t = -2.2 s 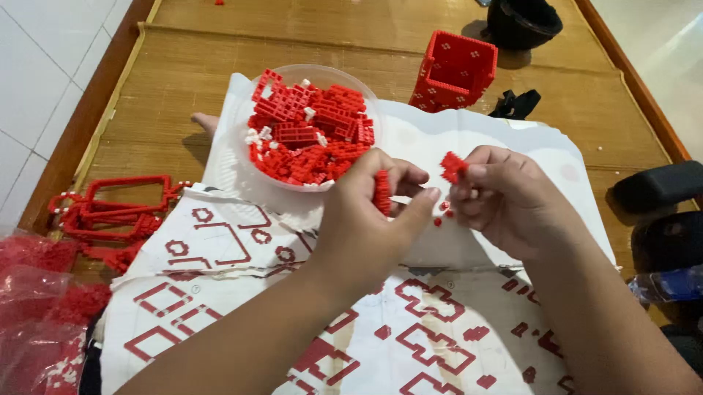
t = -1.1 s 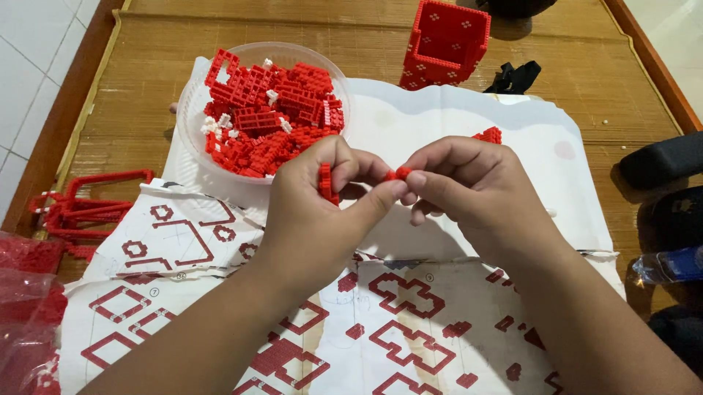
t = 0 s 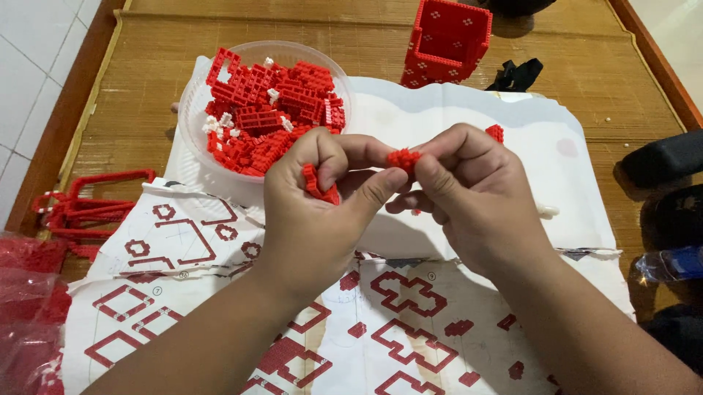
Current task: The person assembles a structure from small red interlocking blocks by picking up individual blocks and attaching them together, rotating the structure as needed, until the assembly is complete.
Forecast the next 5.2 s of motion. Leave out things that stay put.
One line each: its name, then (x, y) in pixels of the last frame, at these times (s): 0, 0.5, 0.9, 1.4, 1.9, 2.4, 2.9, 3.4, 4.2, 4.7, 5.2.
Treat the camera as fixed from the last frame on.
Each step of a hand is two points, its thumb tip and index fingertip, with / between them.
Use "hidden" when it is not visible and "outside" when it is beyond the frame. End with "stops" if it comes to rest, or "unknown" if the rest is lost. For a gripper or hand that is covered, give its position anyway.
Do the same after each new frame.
red block assembly: (317, 184) (319, 188) (323, 182) (319, 183) (321, 181) (321, 187) (347, 217) (327, 182) (328, 181) (324, 184) (335, 192)
small red block piece: (403, 160) (399, 165) (400, 166) (394, 170) (406, 185) (398, 171) (432, 199) (388, 169) (402, 169) (399, 178) (417, 141)
left hand: (397, 175)/(335, 187) (391, 170)/(334, 193) (395, 176)/(334, 195) (385, 169)/(332, 194) (398, 179)/(337, 191) (391, 181)/(338, 196) (418, 211)/(371, 226) (377, 184)/(337, 193) (404, 189)/(347, 192) (403, 195)/(340, 197) (408, 207)/(352, 209)
right hand: (422, 163)/(420, 167) (411, 173)/(400, 165) (410, 172)/(406, 172) (405, 171)/(408, 164) (412, 182)/(402, 189) (414, 175)/(408, 168) (415, 166)/(412, 163) (418, 187)/(407, 178) (420, 161)/(415, 165) (413, 171)/(405, 178) (429, 141)/(419, 149)

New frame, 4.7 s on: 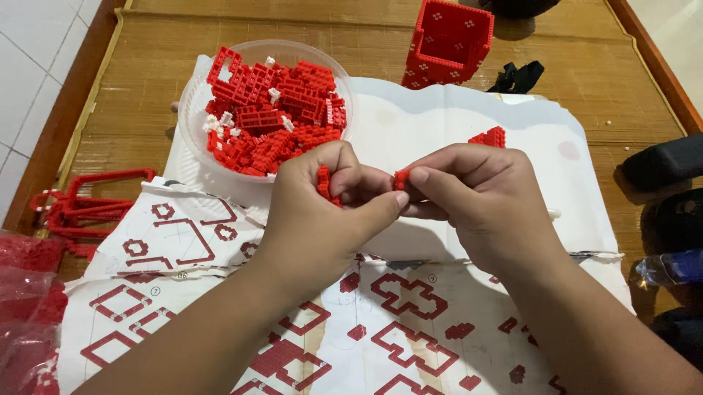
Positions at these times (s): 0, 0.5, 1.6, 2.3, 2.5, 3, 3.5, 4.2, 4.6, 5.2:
red block assembly: (325, 184) (336, 192) (399, 177) (394, 184) (394, 182) (395, 181) (396, 182) stops
small red block piece: (401, 179) (419, 141) (440, 151) (444, 144) (451, 140) (445, 145) (439, 152) (434, 158) (439, 175) (432, 165)
left hand: (404, 196)/(341, 197) (410, 208)/(353, 209) (398, 184)/(404, 169) (396, 170)/(399, 171) (398, 171)/(401, 172) (395, 169)/(399, 172) (393, 171)/(397, 173) (396, 174)/(396, 170) (394, 174)/(390, 161) (380, 162)/(404, 171)
right hand: (415, 172)/(407, 179) (431, 141)/(420, 149) (447, 146)/(440, 140) (446, 155)/(438, 124) (451, 150)/(443, 126) (446, 154)/(437, 128) (440, 165)/(429, 138) (432, 172)/(429, 153) (440, 185)/(428, 170) (432, 183)/(428, 162)

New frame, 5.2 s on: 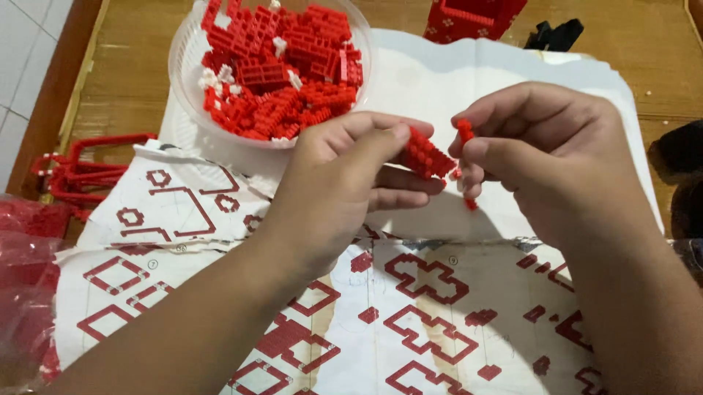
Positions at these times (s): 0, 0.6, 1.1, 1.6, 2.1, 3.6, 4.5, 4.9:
small red block piece: (465, 131) (458, 132) (461, 130) (458, 135) (458, 136) (441, 146) hidden hidden
left hand: (406, 124)/(432, 137) (376, 99)/(430, 132) (415, 129)/(432, 130) (421, 135)/(437, 128) (425, 140)/(439, 129) (436, 162)/(445, 142) (442, 147)/(439, 131) (434, 149)/(437, 137)
right hand: (464, 152)/(460, 127) (457, 145)/(460, 133) (460, 146)/(463, 133) (458, 148)/(460, 137) (457, 149)/(460, 137) (439, 161)/(458, 155) (443, 152)/(441, 137) (431, 156)/(440, 154)

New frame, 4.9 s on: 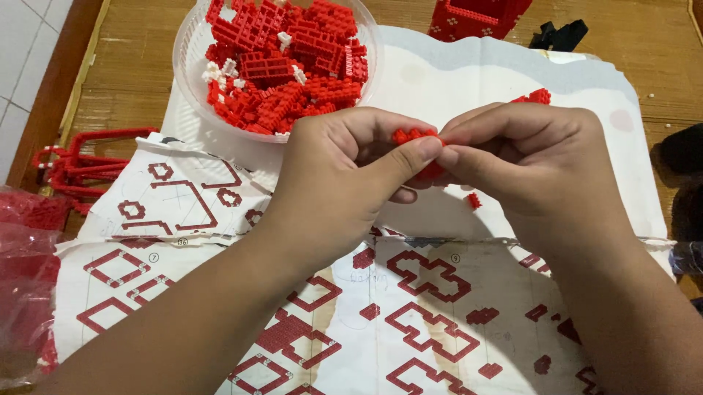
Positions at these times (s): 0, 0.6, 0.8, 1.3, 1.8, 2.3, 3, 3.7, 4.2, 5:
red block assembly: (420, 147) (430, 140) (444, 148) (446, 137) (444, 138) (444, 137) (447, 137) (447, 142) (441, 150) (447, 150)
left hand: (437, 146)/(439, 134) (429, 129)/(440, 121) (433, 133)/(437, 130) (440, 137)/(433, 137) (443, 135)/(425, 143) (445, 141)/(428, 142) (446, 137)/(430, 138) (440, 139)/(433, 144) (427, 123)/(419, 142) (445, 143)/(429, 153)
right hand: (433, 153)/(442, 151) (441, 162)/(436, 147) (457, 159)/(452, 157) (453, 142)/(454, 136) (455, 141)/(450, 133) (450, 141)/(451, 131) (459, 135)/(453, 120) (458, 134)/(454, 126) (469, 127)/(451, 125) (452, 139)/(454, 136)

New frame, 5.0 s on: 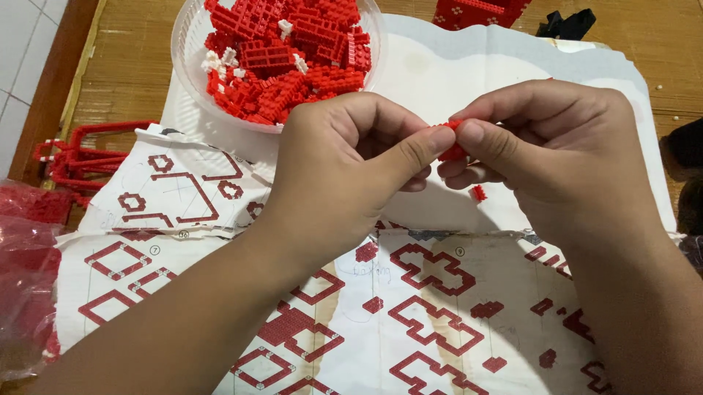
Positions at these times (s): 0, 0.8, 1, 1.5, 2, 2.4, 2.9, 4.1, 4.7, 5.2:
red block assembly: (453, 142) (452, 145) (441, 153) (428, 164) (426, 162) hidden hidden (418, 193) stops
long red block strip: (267, 57) (267, 57) (267, 57) (267, 57) (294, 30) outside (483, 76) (437, 111) (436, 121) (439, 129)
left hand: (451, 134)/(434, 145) (446, 139)/(447, 151) (447, 138)/(439, 164) (418, 151)/(431, 169) (426, 151)/(425, 165) (430, 159)/(409, 176) (413, 198)/(398, 219) (430, 109)/(436, 78) (440, 134)/(444, 88) (452, 153)/(453, 112)
right hand: (457, 130)/(459, 127) (480, 97)/(460, 105) (463, 101)/(463, 96) (325, 88)/(313, 71) (319, 51)/(326, 29) (342, 16)/outside (479, 109)/(489, 93) (437, 156)/(442, 106) (429, 160)/(439, 108) (440, 152)/(454, 130)

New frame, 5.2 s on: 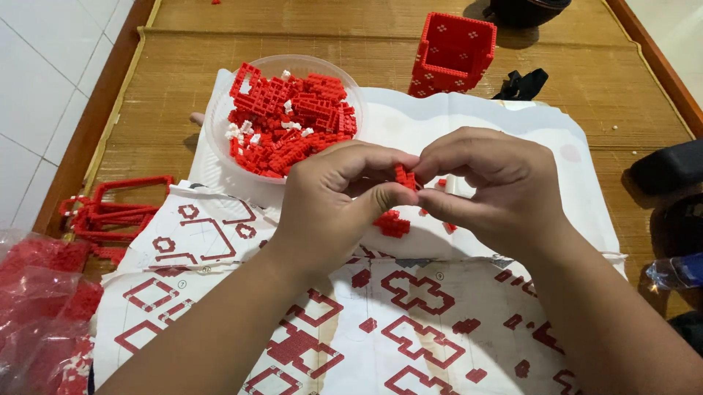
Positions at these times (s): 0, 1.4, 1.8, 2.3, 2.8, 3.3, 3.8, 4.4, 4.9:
long red block strip: (404, 177) (411, 153) (419, 166) (412, 159) (417, 165) (414, 156) (411, 161) (408, 161) (409, 152)
left hand: (415, 193)/(415, 164) (400, 175)/(405, 145) (414, 185)/(415, 157) (407, 174)/(406, 161) (418, 198)/(407, 167) (407, 184)/(407, 155) (405, 187)/(405, 158) (409, 181)/(404, 177) (409, 175)/(401, 158)
right hand: (409, 193)/(418, 176) (435, 168)/(424, 154) (433, 158)/(427, 162) (421, 163)/(418, 154) (425, 156)/(418, 151) (414, 174)/(409, 159) (410, 179)/(411, 166) (414, 161)/(409, 157) (418, 163)/(409, 154)

